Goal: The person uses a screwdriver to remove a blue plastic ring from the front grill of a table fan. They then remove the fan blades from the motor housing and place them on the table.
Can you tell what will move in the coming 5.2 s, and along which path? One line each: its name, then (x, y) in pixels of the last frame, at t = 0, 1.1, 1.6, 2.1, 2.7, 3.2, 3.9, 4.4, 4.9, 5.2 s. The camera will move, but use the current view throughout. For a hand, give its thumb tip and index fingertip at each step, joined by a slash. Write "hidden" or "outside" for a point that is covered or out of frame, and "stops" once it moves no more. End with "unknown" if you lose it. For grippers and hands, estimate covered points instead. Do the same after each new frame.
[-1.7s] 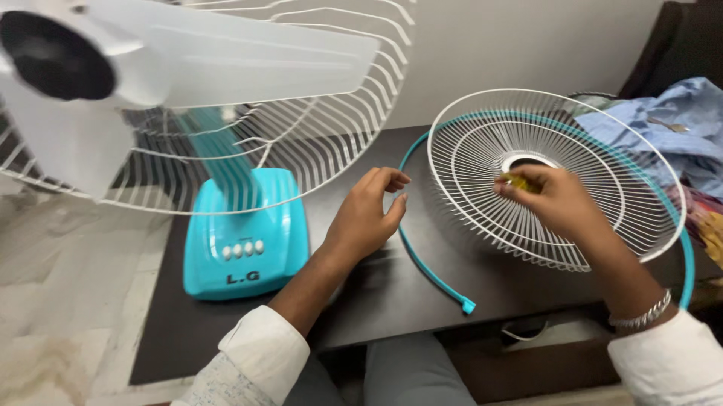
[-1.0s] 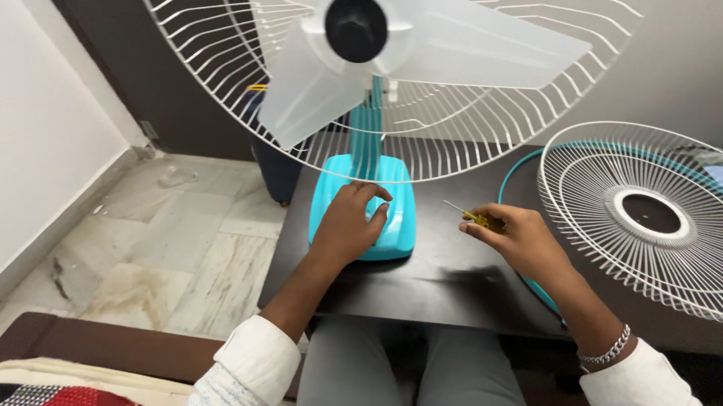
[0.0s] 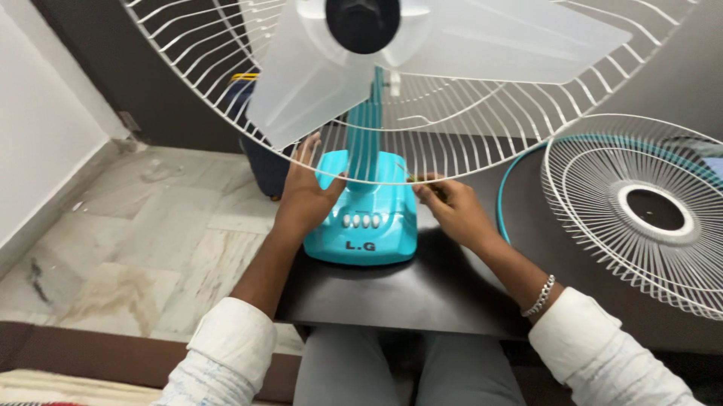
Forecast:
yellow-handled screwdriver: (427, 182) (417, 189) (415, 188) (413, 193) (487, 170) (508, 156) (526, 142) (528, 156) (542, 160) (633, 155)
turquoise table fan: (365, 118) (360, 122) (360, 120) (360, 120) (363, 117) (363, 123) (357, 124) (359, 132) (372, 135) (384, 155)
translucent white three-blade propeller: (365, 23) (365, 23) (365, 23) (365, 23) (369, 10) (376, 13) (377, 21) (371, 33) (392, 30) (402, 26)
black round blade cap: (363, 17) (363, 17) (363, 17) (363, 17) (366, 5) (374, 10) (377, 21) (371, 33) (390, 35) (402, 33)
left hand: (344, 180)/(315, 134) (368, 175)/(345, 131) (367, 179)/(343, 132) (360, 178)/(337, 136) (265, 155)/(250, 109) (257, 132)/(248, 107) (251, 143)/(231, 111) (233, 134)/(161, 102) (398, 74)/outside (387, 62)/(433, 3)
right hand: (416, 188)/(411, 181) (410, 195)/(406, 187) (410, 194)/(407, 187) (410, 200)/(408, 191) (524, 146)/(486, 155) (474, 152)/(496, 143) (494, 135)/(505, 133) (497, 143)/(510, 144) (515, 144)/(529, 138) (588, 120)/(635, 122)

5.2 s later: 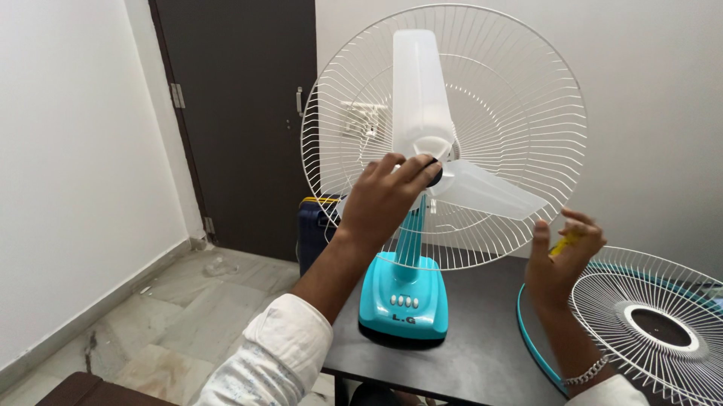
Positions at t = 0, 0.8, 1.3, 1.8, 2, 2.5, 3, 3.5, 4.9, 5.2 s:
yellow-handled screwdriver: (564, 242) (535, 218) (533, 217) (540, 210) (542, 207) (552, 203) (552, 203) stops
left hand: (417, 184)/(437, 163) (424, 187)/(428, 166) (433, 187)/(423, 158) (417, 187)/(436, 173) (416, 196)/(435, 172) (428, 193)/(450, 181) (433, 196)/(448, 175) (432, 198)/(440, 171) (427, 195)/(434, 171) (426, 190)/(439, 174)
right hand: (533, 220)/(562, 224) (518, 204)/(526, 211) (519, 202)/(523, 209) (519, 196)/(528, 207) (519, 192)/(530, 204) (520, 193)/(538, 206) (520, 195)/(537, 208) stops

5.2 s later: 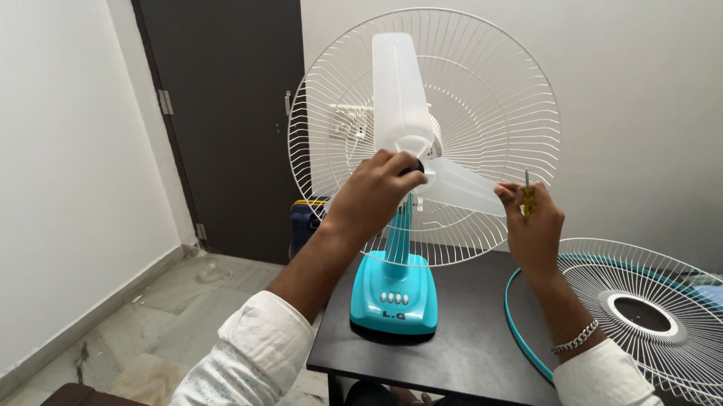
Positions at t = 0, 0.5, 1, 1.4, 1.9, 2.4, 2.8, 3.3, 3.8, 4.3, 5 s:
yellow-handled screwdriver: (528, 197) (527, 199) (527, 202) (527, 200) (527, 201) (525, 210) (526, 229) (582, 260) (558, 248) (545, 240) (514, 233)
translucent white three-blade propeller: (413, 162) (412, 164) (411, 165) (412, 163) (411, 165) (408, 171) (398, 173) (397, 170) (397, 170) (400, 167) (400, 176)
black round blade cap: (411, 169) (409, 171) (409, 171) (410, 171) (436, 206) (466, 313) (487, 387) hidden hidden hidden hidden
left hand: (410, 185)/(422, 168) (412, 186)/(425, 170) (415, 189)/(422, 173) (417, 192)/(408, 164) (408, 197)/(418, 157) outside/(541, 399) outside/(501, 373) (406, 246)/(405, 238) (386, 211)/(342, 136) (396, 220)/(361, 152) (395, 220)/(377, 165)
right hand: (500, 187)/(516, 203) (499, 189)/(515, 204) (499, 191)/(515, 205) (498, 190)/(514, 206) (499, 190)/(514, 206) (500, 198)/(514, 214) (498, 215)/(512, 231) (553, 246)/(558, 255) (545, 249)/(539, 261) (522, 239)/(526, 246) (479, 236)/(497, 235)

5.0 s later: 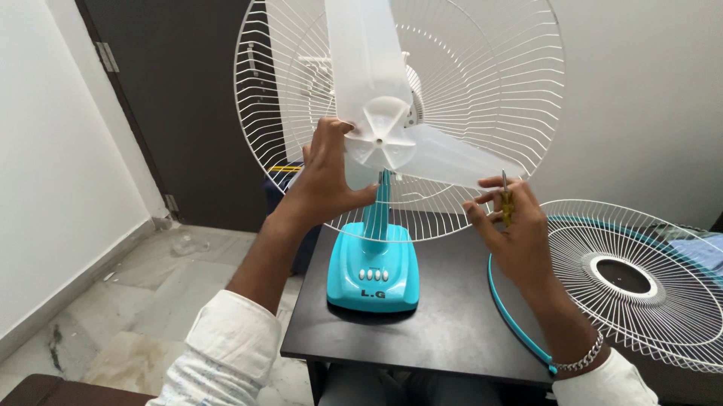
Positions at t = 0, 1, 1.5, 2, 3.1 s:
yellow-handled screwdriver: (506, 202) (572, 289) (688, 298) outside (678, 286)
translucent white three-blade propeller: (380, 140) (496, 239) (614, 243) (673, 257) (626, 266)
left hand: (376, 191)/(353, 128) (462, 286)/(470, 207) (563, 285)/(570, 227) (556, 268)/(564, 238) (527, 264)/(532, 239)
right hand: (468, 205)/(487, 205) (500, 298)/(572, 273) (611, 310)/(690, 293) (680, 305)/outside (636, 306)/(675, 280)

